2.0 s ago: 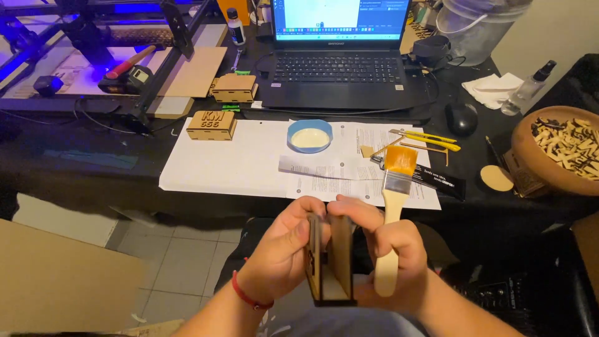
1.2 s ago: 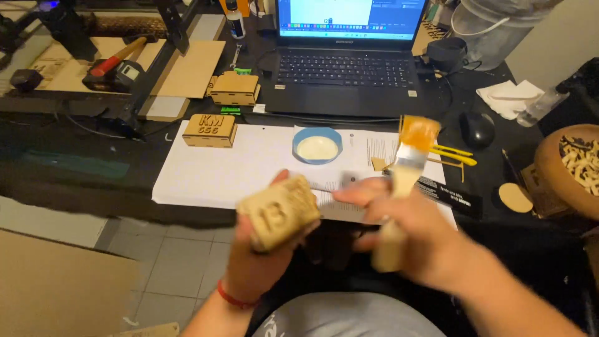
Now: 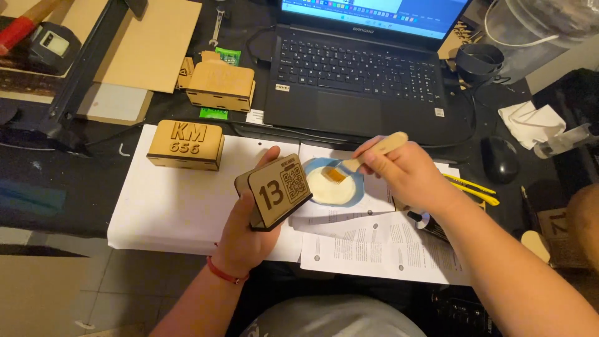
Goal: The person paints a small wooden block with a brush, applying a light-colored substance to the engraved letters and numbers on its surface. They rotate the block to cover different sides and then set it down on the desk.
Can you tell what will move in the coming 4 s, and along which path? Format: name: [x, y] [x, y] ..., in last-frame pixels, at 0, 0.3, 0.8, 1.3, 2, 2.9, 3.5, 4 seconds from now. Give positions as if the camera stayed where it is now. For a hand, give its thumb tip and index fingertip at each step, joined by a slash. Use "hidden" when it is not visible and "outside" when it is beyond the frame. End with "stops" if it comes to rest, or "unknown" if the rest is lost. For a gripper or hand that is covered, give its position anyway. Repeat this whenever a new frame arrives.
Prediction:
engraved wooden holder with number 13 and QR code: [274, 191] [274, 192] [264, 193] [260, 201] [262, 207] [271, 213] [273, 211] [273, 226]
flat paintbrush with wooden handle: [363, 158] [351, 179] [389, 155] [344, 168] [351, 234] [348, 247] [336, 283] [396, 206]
left hand: [248, 192]/[276, 153] [250, 194]/[277, 154] [236, 198]/[258, 151] [205, 203]/[258, 144] [195, 227]/[265, 143] [206, 232]/[274, 148] [210, 229]/[277, 146] [204, 248]/[281, 152]
right hand: [367, 153]/[361, 172] [347, 181]/[344, 182] [398, 145]/[390, 148] [351, 159]/[339, 160] [349, 239]/[339, 229] [352, 270]/[338, 254] [342, 301]/[331, 285] [397, 210]/[383, 195]

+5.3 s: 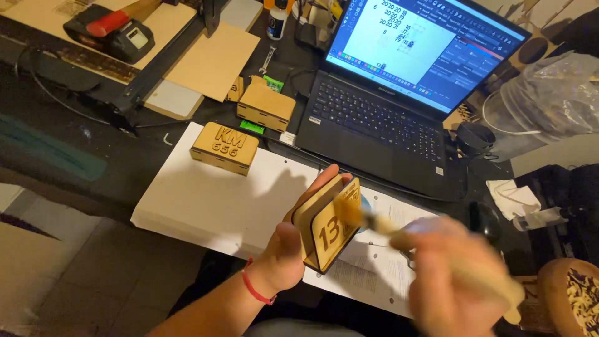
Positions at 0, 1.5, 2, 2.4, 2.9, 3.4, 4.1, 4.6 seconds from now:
engraved wooden holder with number 13 and QR code: [328, 223] [328, 241] [338, 253] [334, 242] [331, 245] [334, 246] [338, 250] [330, 242]
flat paintbrush with wooden handle: [418, 246] [424, 293] [445, 253] [402, 298] [413, 271] [367, 333] [459, 277] [422, 329]
left hand: [284, 227]/[336, 170] [268, 204]/[361, 200] [287, 234]/[357, 196] [283, 233]/[349, 186] [284, 243]/[348, 188] [286, 246]/[348, 189] [300, 300]/[334, 190] [290, 280]/[325, 182]
right hand: [428, 242]/[406, 243] [458, 334]/[431, 303] [459, 248]/[448, 242] [407, 303]/[392, 291] [421, 273]/[407, 258] outside/[369, 330] [461, 270]/[464, 273] outside

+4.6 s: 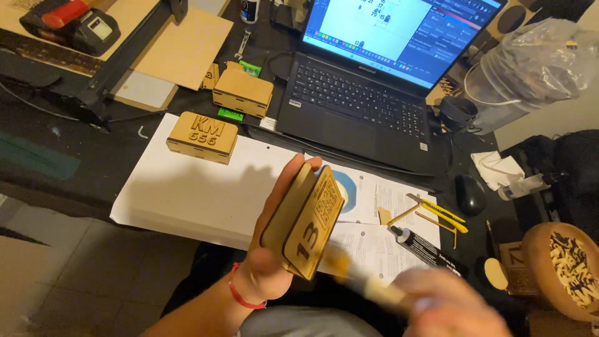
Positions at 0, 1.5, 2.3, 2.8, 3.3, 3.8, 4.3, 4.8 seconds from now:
engraved wooden holder with number 13 and QR code: [303, 222] [295, 224] [297, 226] [296, 228] [302, 228] [317, 231] [310, 231] [307, 235]
flat paintbrush with wooden handle: [402, 301] [388, 309] [376, 291] [367, 315] [489, 235] [410, 272] [411, 276] [440, 228]
left hand: [260, 262]/[298, 163] [246, 260]/[297, 158] [243, 257]/[300, 162] [238, 250]/[301, 164] [221, 218]/[311, 159] [254, 243]/[324, 170] [266, 291]/[306, 180] [265, 306]/[309, 188]
right hand: [418, 324]/[405, 312] [389, 326]/[387, 312] [390, 318]/[387, 298] outside/[375, 330] [500, 231]/[500, 223] [414, 274]/[398, 271] [416, 267]/[414, 266] [425, 222]/[431, 214]

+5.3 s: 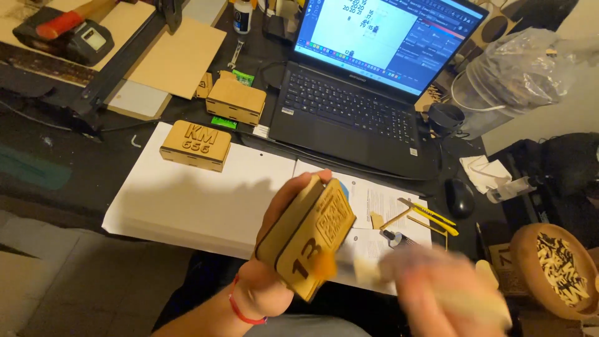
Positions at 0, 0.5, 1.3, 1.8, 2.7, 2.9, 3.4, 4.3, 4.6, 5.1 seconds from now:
engraved wooden holder with number 13 and QR code: [307, 237] [316, 233] [314, 237] [322, 240] [330, 249] [319, 248] [340, 246] outside outside outside
flat paintbrush with wooden handle: [402, 284] [341, 325] [441, 220] [418, 238] [426, 251] [496, 216] [571, 283] outside outside outside
left hand: [244, 266]/[307, 180] [254, 241]/[321, 175] [251, 252]/[319, 174] [265, 242]/[329, 175] [267, 255]/[343, 186] [244, 233]/[340, 188] [260, 207]/[378, 194] [375, 323]/[487, 323] outside outside
right hand: [407, 284]/[393, 291] [379, 313]/[366, 311] [445, 222]/[446, 214] [420, 232]/[409, 233] [429, 246]/[410, 248] [502, 212]/[507, 206] outside/[562, 299] outside outside outside

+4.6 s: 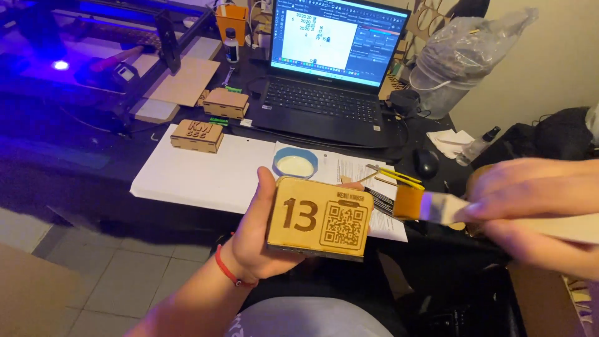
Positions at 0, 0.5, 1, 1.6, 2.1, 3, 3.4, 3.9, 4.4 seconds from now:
engraved wooden holder with number 13 and QR code: [320, 219] [309, 225] [316, 231] [309, 226] [311, 227] [244, 189] [232, 172] [237, 177] [231, 168]
flat paintbrush with wooden handle: [501, 219] [423, 226] [375, 223] [375, 267] [356, 270] [513, 248] [437, 249] [435, 259] [432, 260]
left hand: [263, 171]/[355, 187] [253, 172]/[343, 188] [260, 174]/[343, 199] [247, 180]/[342, 197] [251, 179]/[339, 200] [199, 182]/[244, 144] [247, 186]/[209, 138] [227, 184]/[222, 152] [220, 181]/[217, 173]
right hand: [486, 226]/[461, 211] [395, 233]/[383, 231] [357, 235]/[345, 222] [355, 282]/[340, 264] [347, 291]/[326, 275] [528, 270]/[517, 254] [443, 261]/[434, 245] [438, 267]/[430, 255] [432, 269]/[424, 257]

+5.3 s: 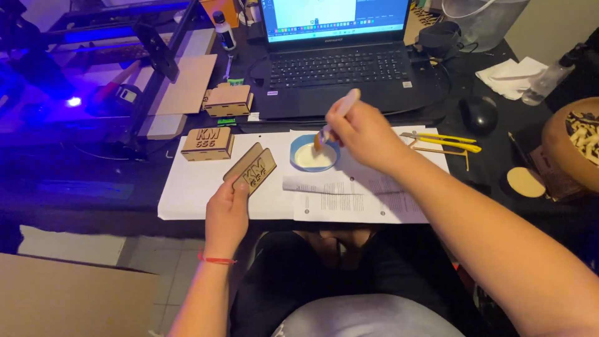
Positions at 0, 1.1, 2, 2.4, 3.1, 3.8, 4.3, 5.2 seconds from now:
engraved wooden holder with number 13 and QR code: [250, 169] [294, 212] [317, 238] [319, 246] [314, 241] [321, 246] [318, 246] [326, 256]
flat paintbrush with wooden handle: [335, 120] [384, 170] [447, 196] [452, 205] [435, 230] [438, 234] [474, 229] [430, 210]
left hand: [242, 186]/[249, 176] [269, 225]/[294, 199] [285, 254]/[305, 225] [286, 259]/[305, 230] [284, 256]/[305, 225] [288, 258]/[306, 232] [288, 258]/[306, 232] [292, 263]/[312, 237]
right hand: [332, 115]/[334, 137] [393, 160]/[381, 156] [457, 187]/[438, 183] [458, 194]/[440, 190] [431, 223]/[419, 222] [442, 226]/[429, 224] [465, 223]/[452, 219] [432, 203]/[421, 206]

